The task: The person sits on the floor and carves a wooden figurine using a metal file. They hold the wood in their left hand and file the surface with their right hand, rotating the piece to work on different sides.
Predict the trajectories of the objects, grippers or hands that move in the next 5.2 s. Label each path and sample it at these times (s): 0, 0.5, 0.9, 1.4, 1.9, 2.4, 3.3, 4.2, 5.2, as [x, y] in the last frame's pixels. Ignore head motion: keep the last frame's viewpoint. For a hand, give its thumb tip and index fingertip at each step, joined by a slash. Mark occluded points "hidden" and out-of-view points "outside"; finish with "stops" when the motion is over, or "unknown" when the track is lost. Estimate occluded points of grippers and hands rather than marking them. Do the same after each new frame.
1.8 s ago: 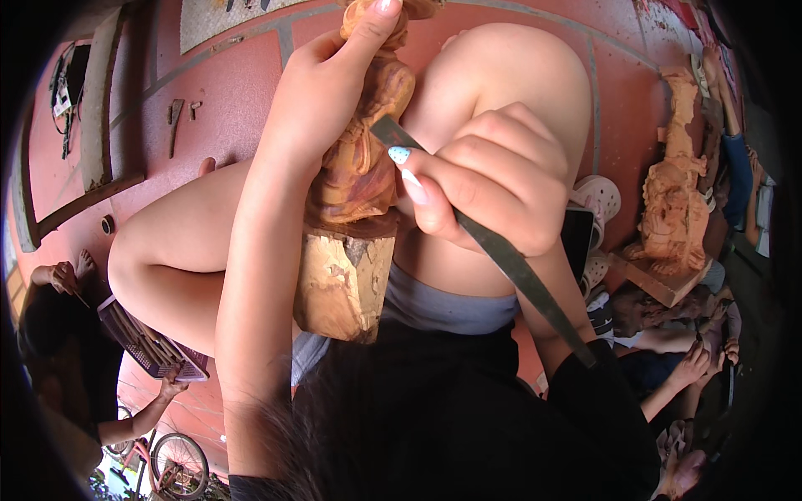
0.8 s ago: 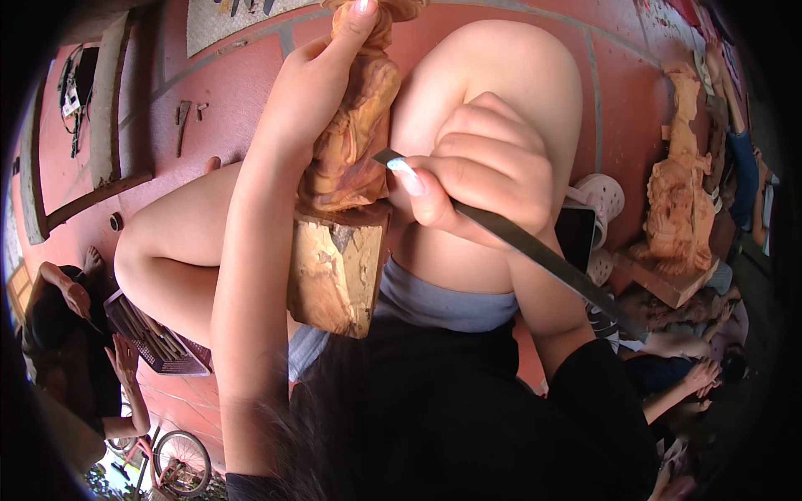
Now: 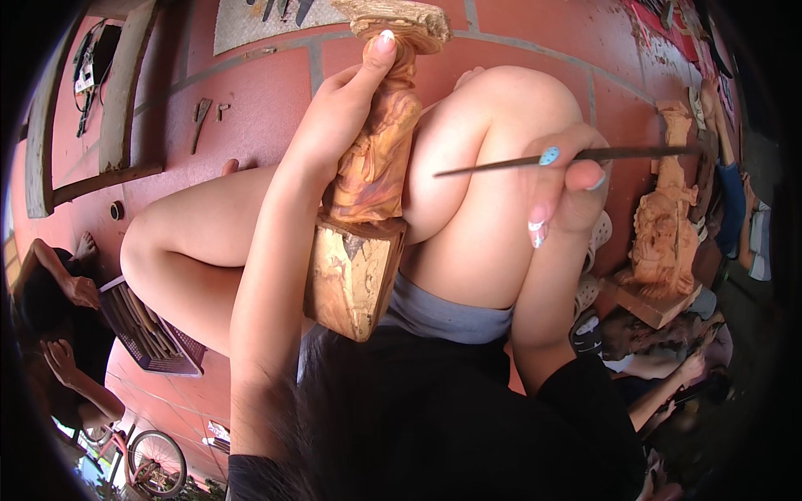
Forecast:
long flat metal file: [570, 155] [534, 180] [528, 193] [504, 233] [505, 231] [507, 227] [504, 235] [507, 226] [502, 243]
left hand: [385, 34]/[407, 82] [392, 36]/[403, 82] [389, 38]/[401, 86] [394, 39]/[394, 82] [403, 40]/[400, 82] [398, 38]/[394, 83] [386, 36]/[393, 85] [370, 30]/[391, 72] [366, 37]/[390, 80]
right hand: [623, 193]/[537, 134] [451, 143]/[442, 143] [419, 173]/[428, 155] [416, 184]/[428, 175] [422, 172]/[432, 174] [427, 170]/[433, 172] [422, 169]/[429, 176] [416, 162]/[424, 171] [408, 179]/[421, 191]

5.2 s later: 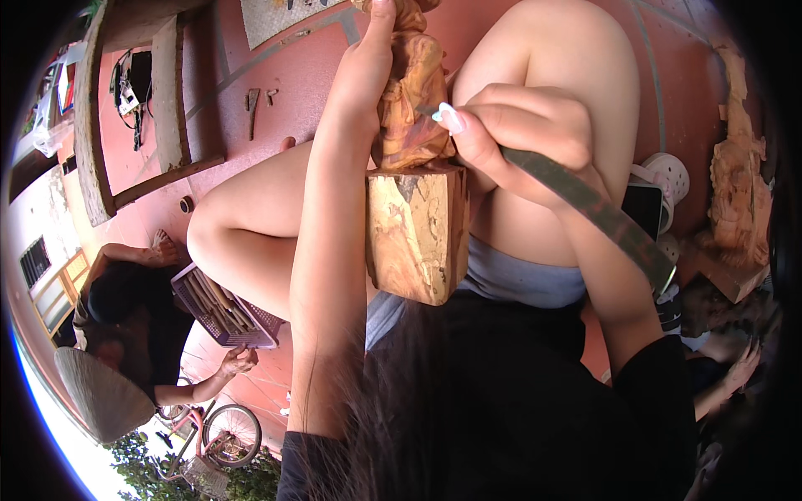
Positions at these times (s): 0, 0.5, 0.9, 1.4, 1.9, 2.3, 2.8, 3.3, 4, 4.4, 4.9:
long flat metal file: [561, 183] [558, 164] [576, 152] [571, 152] [559, 165] [556, 161] [567, 129] [562, 128] [576, 125] [572, 117] [574, 136]
left hand: outside/[423, 33] outside/[424, 26] outside/[427, 17] outside/[421, 22] outside/[421, 19] outside/[423, 20] outside/[423, 13] outside/[424, 17] outside/[421, 18] outside/[426, 12] outside/[427, 21]
right hand: [445, 119]/[463, 132] [447, 97]/[458, 104] [450, 90]/[480, 116] [449, 90]/[477, 118] [454, 97]/[462, 108] [453, 97]/[462, 107] [457, 83]/[469, 97] [454, 83]/[464, 97] [446, 83]/[477, 110] [448, 77]/[479, 109] [454, 87]/[481, 116]

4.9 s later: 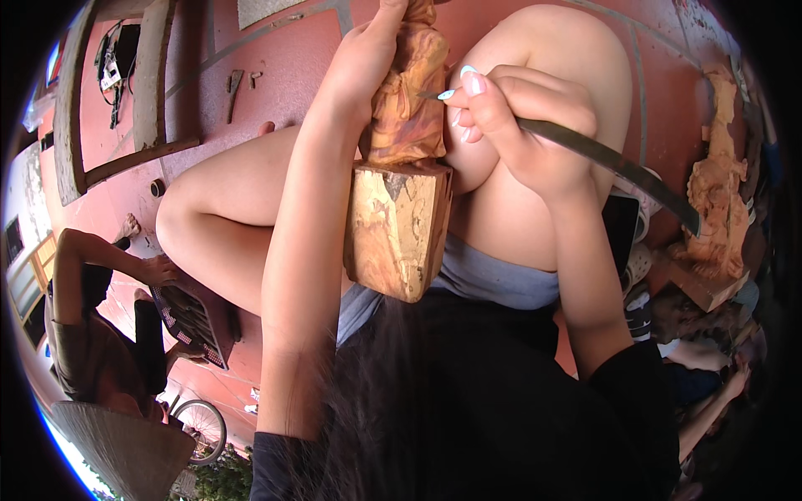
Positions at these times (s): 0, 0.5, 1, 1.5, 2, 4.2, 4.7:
carved wooden figurine on a block base: [405, 128] [406, 129] [406, 131] [407, 141] [411, 146] [402, 143] [412, 141]
long flat metal file: [570, 140] [576, 125] [574, 125] [572, 108] [589, 98] [617, 73] [603, 67]
left hand: outside/[428, 17] outside/[434, 20] outside/[432, 13] outside/[432, 22] outside/[428, 12] [428, 167]/[377, 96] [441, 172]/[359, 101]
right hand: [457, 80]/[478, 113] [464, 73]/[477, 113] [463, 74]/[472, 110] [505, 67]/[485, 65] [498, 103]/[485, 82] [582, 53]/[551, 53] [600, 61]/[539, 51]

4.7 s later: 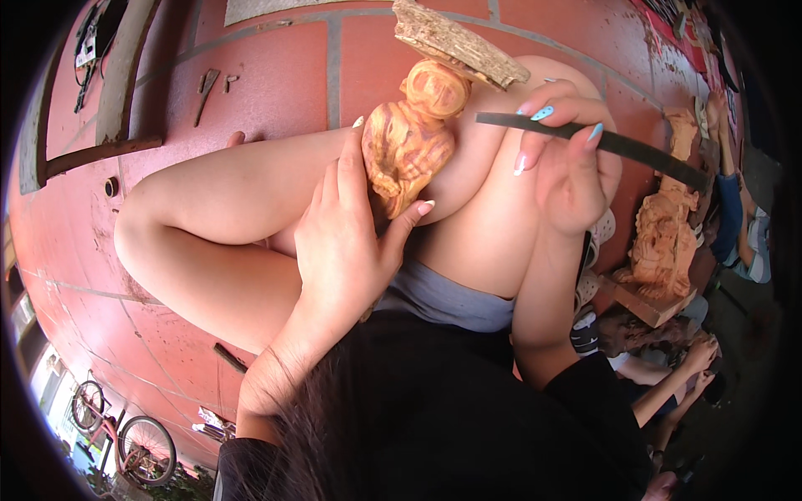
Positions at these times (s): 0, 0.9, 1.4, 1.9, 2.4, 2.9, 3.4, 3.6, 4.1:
carved wooden figurine on a block base: [399, 175] [405, 179] [409, 171] [401, 169] [389, 173] [343, 177] [351, 189] [358, 191] [398, 192]
long flat metal file: [595, 138] [591, 154] [585, 172] [569, 191] [574, 185] [573, 154] [509, 172] [521, 186] [554, 145]
left hand: [422, 206]/[352, 128] [425, 200]/[359, 138] [421, 195]/[386, 101] [421, 192]/[351, 118] [413, 190]/[352, 149] [261, 126]/[363, 96] [273, 142]/[389, 132] [282, 135]/[394, 132] [327, 134]/[404, 141]
right hand: [594, 133]/[542, 114] [559, 149]/[516, 145] [559, 148]/[540, 130] [508, 182]/[512, 132] [568, 179]/[514, 130] [590, 171]/[522, 115] [440, 167]/[449, 119] [446, 171]/[454, 143] [513, 141]/[481, 113]

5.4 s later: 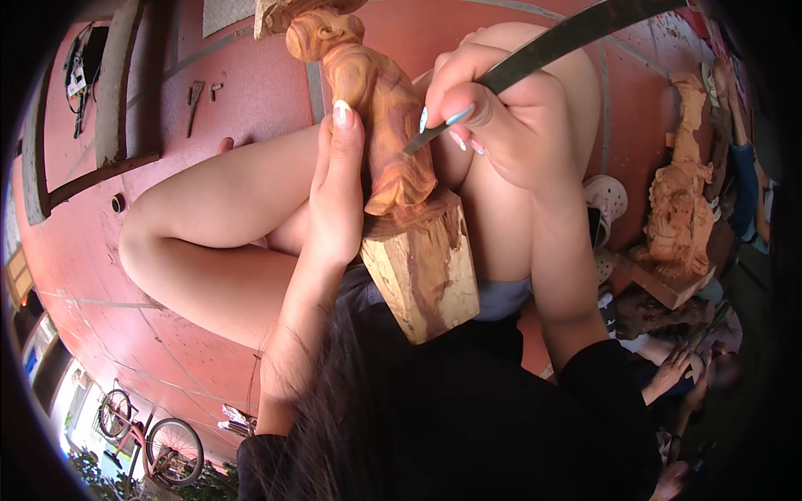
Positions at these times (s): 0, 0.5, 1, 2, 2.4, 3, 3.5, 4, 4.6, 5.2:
long flat metal file: [533, 56] [505, 57] [563, 102] [557, 224] [536, 281] [523, 287] [520, 269] [525, 287] [512, 292] [509, 281]
left hand: [338, 107]/[377, 105] [339, 106]/[384, 113] [395, 153]/[378, 110] [462, 224]/[362, 107] [431, 235]/[353, 105] [410, 202]/[357, 101] [394, 202]/[360, 97] [394, 202]/[360, 99] [384, 187]/[360, 100] [359, 197]/[364, 101]
right hand: [437, 111]/[428, 133] [445, 85]/[430, 125] [625, 91]/outside [478, 201]/[476, 152] [464, 241]/[466, 195] [462, 229]/[465, 199] [455, 219]/[458, 189] [463, 233]/[468, 207] [458, 233]/[463, 207] [450, 214]/[454, 187]

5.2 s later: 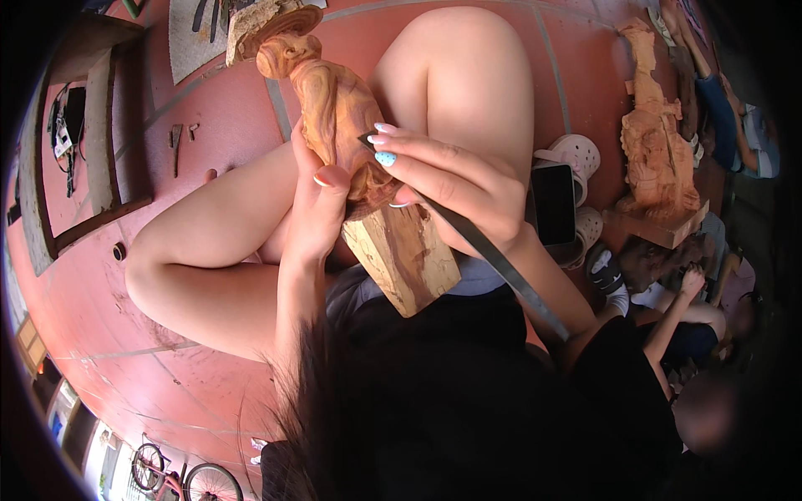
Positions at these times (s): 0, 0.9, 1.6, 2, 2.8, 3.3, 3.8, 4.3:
carved wooden figurine on a block base: [357, 160] [345, 167] [342, 172] [344, 173] [359, 170] stops
long flat metal file: [470, 233] [460, 248] [461, 287] [476, 269] [515, 240] [531, 205] [543, 195] [541, 158]
left hand: [317, 179]/[321, 113] [301, 179]/[320, 127] [288, 191]/[327, 135] [285, 182]/[332, 140] [343, 152]/[333, 116] [348, 147]/[333, 109] stops
right hand: [404, 186]/[395, 156] [397, 198]/[386, 168] [397, 231]/[391, 207] [401, 228]/[391, 205] [413, 222]/[399, 201] [427, 203]/[406, 196] [427, 195]/[406, 189] [413, 188]/[396, 180]

